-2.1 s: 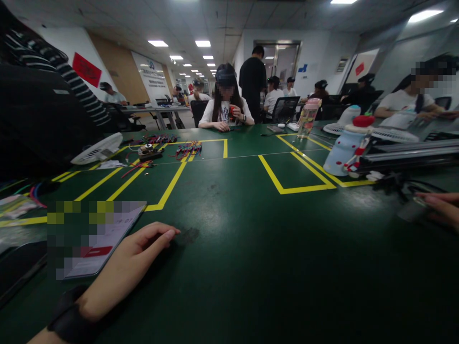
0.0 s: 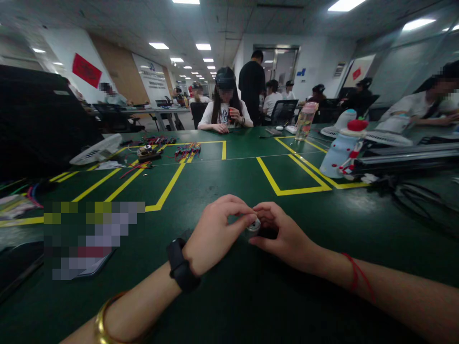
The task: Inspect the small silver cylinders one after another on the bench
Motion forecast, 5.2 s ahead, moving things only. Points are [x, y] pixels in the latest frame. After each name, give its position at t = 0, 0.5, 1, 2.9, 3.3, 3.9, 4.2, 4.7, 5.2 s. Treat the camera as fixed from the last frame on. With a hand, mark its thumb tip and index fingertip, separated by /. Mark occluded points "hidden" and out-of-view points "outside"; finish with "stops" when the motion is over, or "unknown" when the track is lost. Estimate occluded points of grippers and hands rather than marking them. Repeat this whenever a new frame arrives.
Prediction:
small silver cylindrical motor: [253, 227] [254, 226] [408, 206] hidden [403, 210] [387, 194] [258, 228] [250, 230] [254, 228]
tiny metal gear: [255, 220] [243, 237] [243, 236] hidden hidden hidden hidden [251, 225] [244, 236]
left hand: [255, 213]/[259, 217] [247, 238]/[245, 231] [158, 229]/[159, 231] [164, 233]/[165, 233] [163, 234]/[164, 234] [166, 234]/[167, 234] [164, 234]/[165, 236] [235, 227]/[242, 222] [242, 233]/[243, 234]
right hand: [253, 244]/[253, 212] [255, 240]/[249, 214] [395, 212]/[409, 198] unknown

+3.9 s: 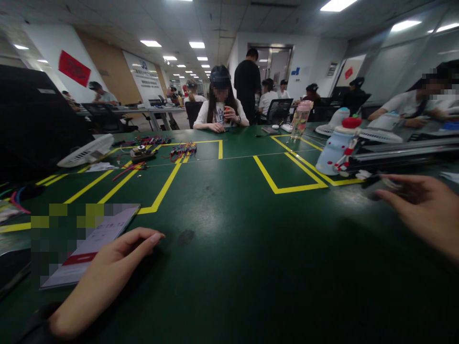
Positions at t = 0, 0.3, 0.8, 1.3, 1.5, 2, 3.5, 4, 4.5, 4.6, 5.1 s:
small silver cylindrical motor: [380, 188] [256, 226] [248, 228] [252, 226] [254, 224] [393, 201] hidden hidden [390, 202] [391, 203] [253, 229]
tiny metal gear: hidden hidden [249, 223] [242, 235] [242, 238] [242, 238] hidden hidden hidden hidden hidden
left hand: [161, 236]/[163, 236] [159, 236]/[161, 238] [233, 226]/[240, 220] [240, 232]/[241, 233] [241, 235]/[241, 231] [155, 226]/[158, 227] [170, 231]/[171, 233] [167, 233]/[170, 233] [163, 234]/[164, 234] stops
right hand: [373, 193]/[381, 180] [264, 234]/[257, 216] [249, 247]/[247, 216] [253, 240]/[251, 218] [256, 236]/[254, 214] [379, 208]/[397, 191] unknown

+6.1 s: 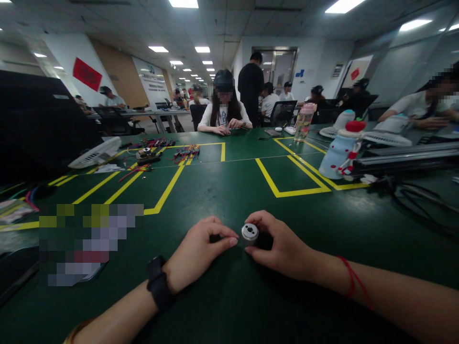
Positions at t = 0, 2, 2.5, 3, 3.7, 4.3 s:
small silver cylindrical motor: [250, 235] hidden hidden [374, 192] [247, 239] [251, 235]
tiny metal gear: [237, 240] hidden hidden hidden [248, 232] [252, 227]
left hand: [236, 237]/[238, 239] [159, 233]/[164, 235] [158, 234]/[162, 236] [158, 236]/[161, 238] [178, 239]/[181, 234] [248, 224]/[250, 224]

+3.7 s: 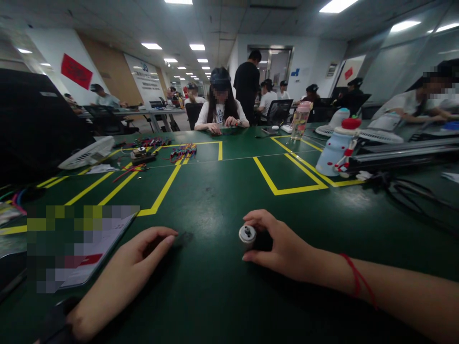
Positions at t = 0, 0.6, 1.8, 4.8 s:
small silver cylindrical motor: [247, 237] [251, 233] [399, 203] hidden
tiny metal gear: [247, 230] [252, 225] [239, 240] hidden
left hand: [177, 239]/[180, 234] [248, 222]/[250, 222] [157, 231]/[161, 230] [162, 240]/[165, 238]
right hand: [249, 260]/[245, 223] [250, 252]/[248, 228] [377, 209]/[399, 187] unknown

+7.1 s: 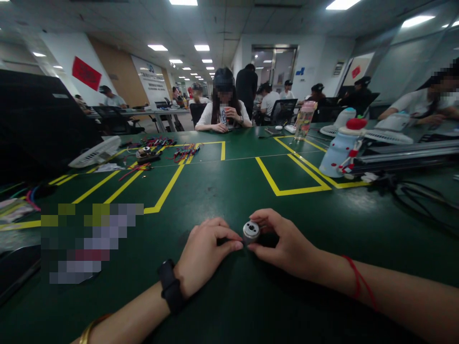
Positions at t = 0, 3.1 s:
small silver cylindrical motor: [250, 233] [396, 204]
left hand: [240, 240]/[241, 241] [168, 241]/[170, 244]
right hand: [253, 249]/[250, 221] [391, 206]/[404, 201]

